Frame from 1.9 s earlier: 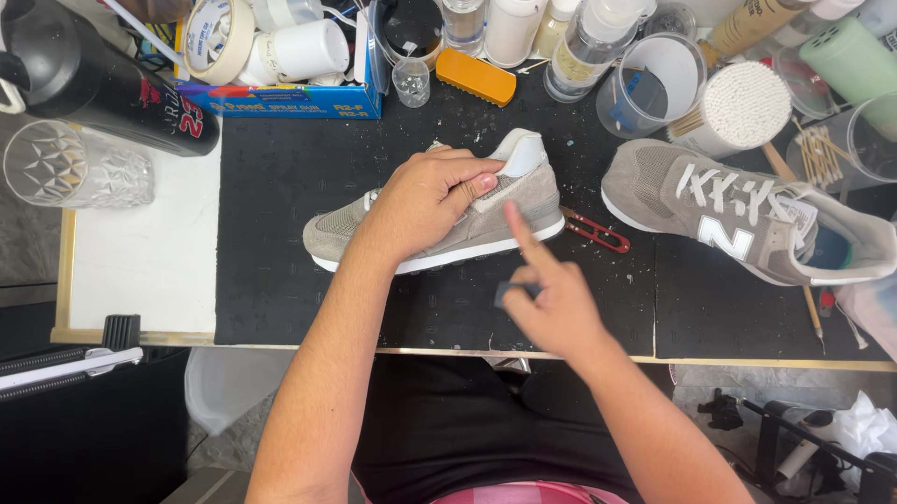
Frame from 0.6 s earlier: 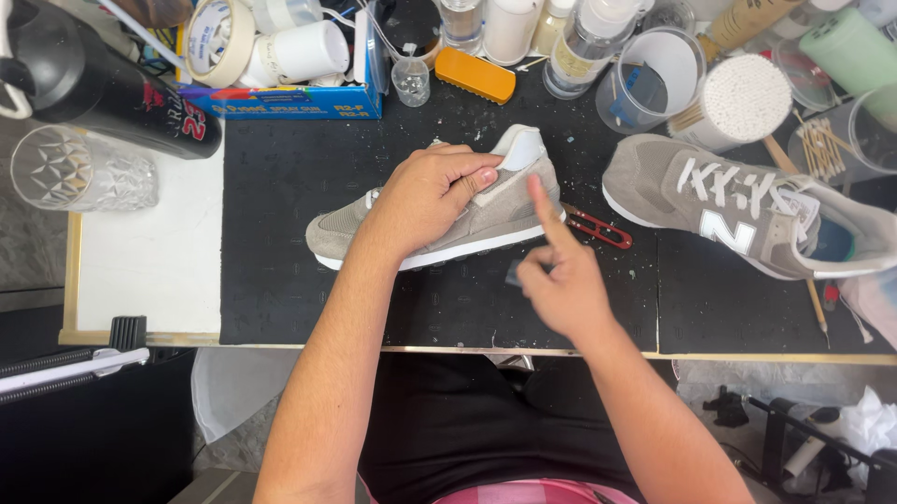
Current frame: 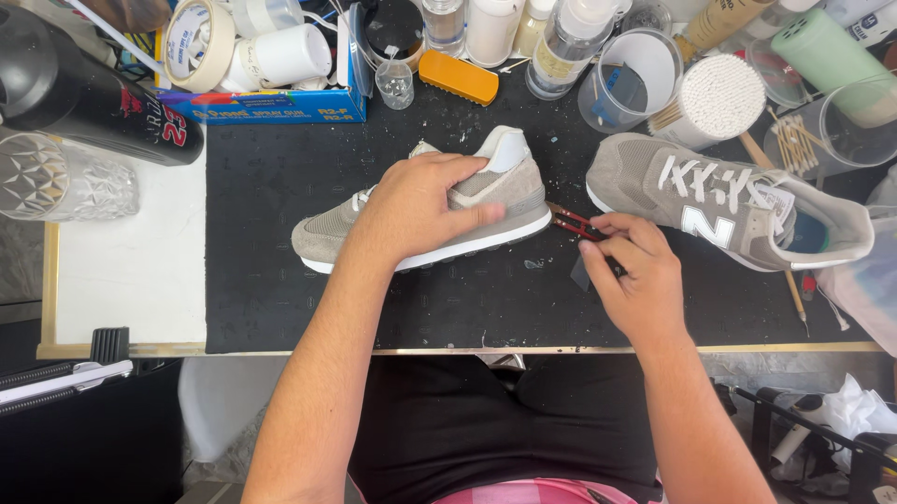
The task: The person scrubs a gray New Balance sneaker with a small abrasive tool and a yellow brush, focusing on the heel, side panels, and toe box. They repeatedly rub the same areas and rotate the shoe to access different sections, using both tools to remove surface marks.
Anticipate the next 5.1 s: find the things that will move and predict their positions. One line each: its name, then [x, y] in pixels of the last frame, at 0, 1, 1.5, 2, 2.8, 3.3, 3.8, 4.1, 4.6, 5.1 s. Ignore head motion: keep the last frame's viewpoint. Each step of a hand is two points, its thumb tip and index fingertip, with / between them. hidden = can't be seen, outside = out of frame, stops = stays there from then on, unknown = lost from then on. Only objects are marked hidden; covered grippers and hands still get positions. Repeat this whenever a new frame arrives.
gray New Balance sneaker: [432, 217] [430, 215] [425, 220] [425, 218] [430, 214] [432, 213] [427, 219] [423, 229] [423, 267] [422, 282]
yellow brush: [458, 77] [458, 77] [435, 69] [475, 43] [555, 153] [542, 175] [536, 178] [534, 192] [478, 235] [474, 253]
red thread snips: [577, 224] [562, 189] [561, 198] [559, 209] stops
left hand: [500, 211]/[491, 165] [493, 185]/[492, 172] [483, 184]/[487, 178] [480, 180]/[484, 174] [481, 171]/[487, 167] [482, 173]/[486, 170] [482, 179]/[486, 175] [484, 195]/[480, 200] [459, 214]/[461, 200] [461, 229]/[475, 206]
right hand: [585, 249]/[593, 251] [578, 185]/[577, 166] [459, 112]/[464, 79] [493, 83]/[480, 28] [558, 181]/[540, 166] [575, 179]/[544, 157] [555, 192]/[530, 164] [523, 218]/[538, 168] [460, 290]/[468, 231] [464, 288]/[470, 231]

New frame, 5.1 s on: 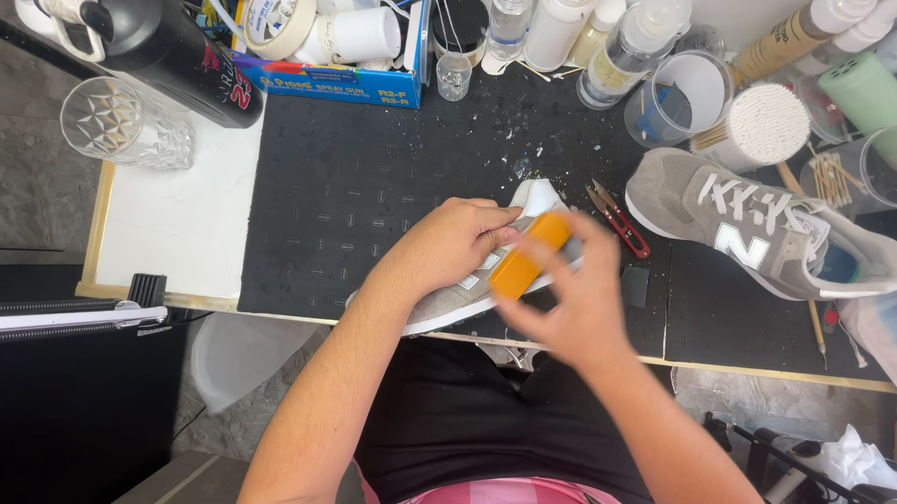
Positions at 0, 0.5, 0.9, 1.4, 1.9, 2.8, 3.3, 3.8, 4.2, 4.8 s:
gray New Balance sneaker: [465, 277] [474, 274] [469, 279] [476, 277] [483, 276] [476, 205] [470, 216] [464, 218] [469, 204] [471, 202]
yellow brush: [530, 255] [608, 197] [524, 263] [557, 233] [597, 205] [603, 248] [595, 239] [607, 242] [564, 199] [621, 163]
left hand: [513, 230]/[527, 210] [514, 229]/[525, 213] [516, 232]/[529, 213] [519, 229]/[526, 212] [519, 232]/[528, 213] [515, 248]/[520, 208] [459, 264]/[459, 171] [461, 269]/[449, 180] [466, 260]/[445, 173] [469, 257]/[447, 167]
right hand: [507, 289]/[525, 233] [550, 245]/[582, 188] [518, 291]/[532, 237] [516, 283]/[535, 228] [541, 254]/[565, 201] [597, 284]/[616, 225] [577, 277]/[612, 220] [587, 275]/[636, 221] [525, 236]/[562, 188] [562, 202]/[612, 162]

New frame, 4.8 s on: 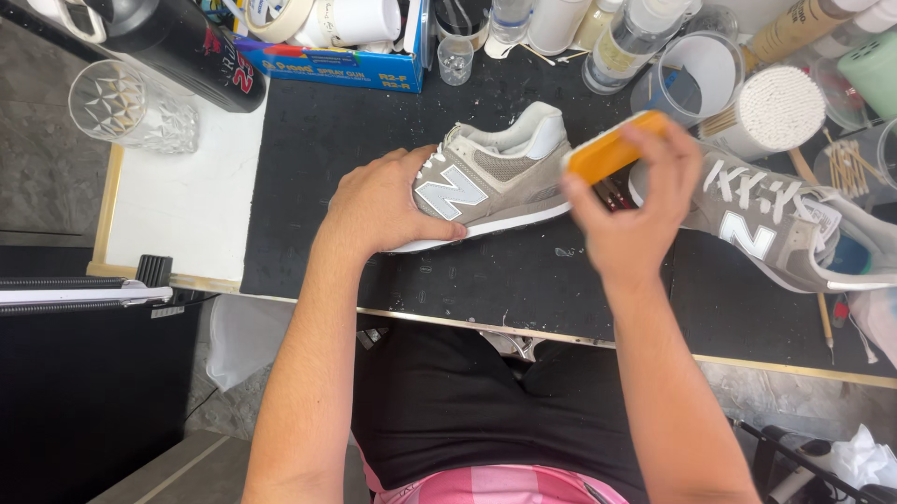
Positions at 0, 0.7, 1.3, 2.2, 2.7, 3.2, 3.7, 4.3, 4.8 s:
gray New Balance sneaker: [462, 186] [461, 185] [468, 182] [466, 179] [462, 180] [462, 179] [460, 182] [461, 186] [451, 207]
yellow brush: [614, 148] [528, 210] [513, 212] [609, 145] [531, 186] [558, 164] [497, 248] [543, 190] [570, 174]
left hand: [458, 241]/[440, 151] [458, 241]/[443, 153] [464, 240]/[439, 149] [463, 236]/[446, 150] [459, 231]/[445, 151] [460, 234]/[445, 149] [456, 233]/[444, 156] [457, 240]/[444, 150] [425, 262]/[408, 170]
right hand: [553, 188]/[604, 147] [509, 253]/[535, 201] [492, 259]/[518, 203] [556, 181]/[612, 147] [507, 215]/[540, 172] [517, 199]/[560, 153] [482, 288]/[512, 227] [520, 225]/[565, 161] [543, 239]/[553, 182]

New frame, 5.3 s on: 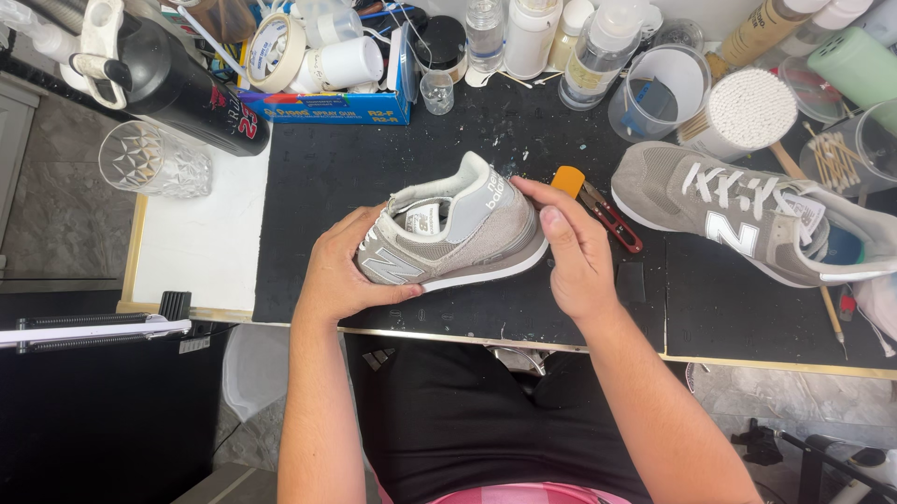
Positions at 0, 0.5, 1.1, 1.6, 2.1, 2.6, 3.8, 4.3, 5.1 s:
gray New Balance sneaker: [442, 235] [438, 237] [437, 235] [434, 244] [413, 252] [409, 251] [442, 255] stops
small dark gray abrasive pad: [631, 280] [631, 280] [631, 280] [631, 280] [631, 280] [631, 280] [562, 279] [488, 251] [487, 252]
left hand: [420, 293]/[399, 204] [420, 296]/[397, 206] [424, 289]/[408, 196] [405, 290]/[362, 226] [419, 295]/[376, 250] [444, 268]/[424, 231] [462, 263]/[456, 255] [452, 261]/[452, 249] [455, 261]/[455, 248]
right hand: [546, 212]/[520, 184] [480, 263]/[502, 196] [496, 259]/[519, 198] [503, 252]/[515, 213] [499, 258]/[503, 215] [508, 251]/[504, 219] [553, 285]/[564, 268] [477, 251]/[485, 236] [477, 253]/[479, 235]

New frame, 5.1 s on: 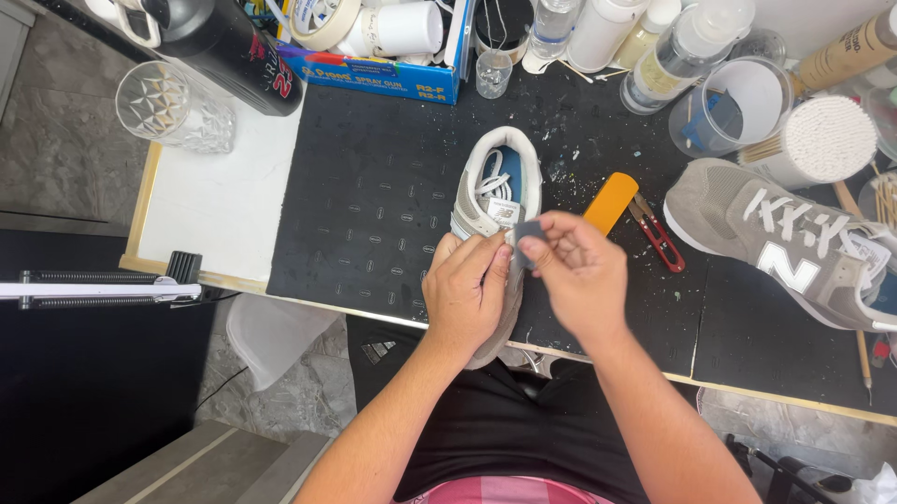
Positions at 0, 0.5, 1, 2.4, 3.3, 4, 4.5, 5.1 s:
gray New Balance sneaker: [493, 241] [492, 242] [494, 242] [493, 246] [488, 246] [509, 246] [540, 245] [504, 211]
small dark gray abrasive pad: [530, 241] [534, 235] [560, 218] [548, 245] [577, 288] [622, 271] [608, 267] [644, 282]
left hand: [508, 247]/[508, 234] [508, 249]/[508, 236] [508, 248]/[507, 237] [486, 247]/[503, 237] [489, 262]/[499, 245] [576, 396]/[546, 325] [555, 204]/[517, 206] [474, 210]/[465, 220]
right hand: [527, 242]/[531, 223] [534, 236]/[534, 219] [556, 223]/[575, 185] [548, 249]/[558, 218] [579, 288]/[586, 266] [615, 276]/[636, 248] [608, 280]/[613, 266] [648, 295]/[672, 263]

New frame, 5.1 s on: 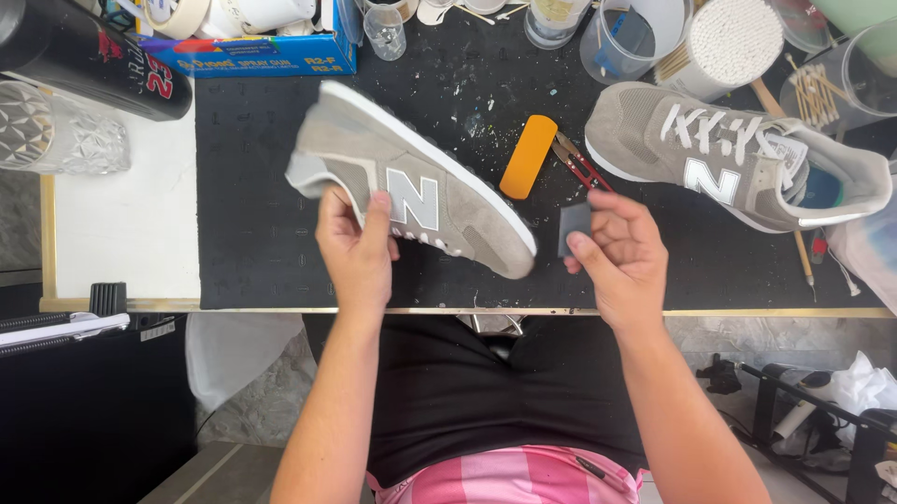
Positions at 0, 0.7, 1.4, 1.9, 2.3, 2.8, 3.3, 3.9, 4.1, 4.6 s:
gray New Balance sneaker: [412, 185] [448, 236] [434, 251] [434, 248] [438, 249] [433, 249] [440, 248] stops
small dark gray abrasive pad: [575, 228] [580, 232] [494, 194] [463, 224] [469, 212] [448, 235] [486, 190] [468, 220] [471, 217] [543, 235]
left hand: [379, 191]/[374, 203] [467, 281]/[454, 181] [459, 268]/[404, 202] [443, 260]/[407, 198] [435, 261]/[410, 198] [432, 261]/[408, 198] [426, 268]/[408, 201] [422, 264]/[407, 199] [423, 264]/[408, 199] [437, 262]/[410, 200]
right hand: [577, 241]/[594, 203] [575, 240]/[581, 220] [497, 212]/[492, 193] [468, 241]/[458, 234] [484, 228]/[467, 222] [457, 250]/[450, 239] [487, 210]/[477, 200] [483, 243]/[462, 234] [477, 239]/[464, 233] [551, 235]/[564, 210]

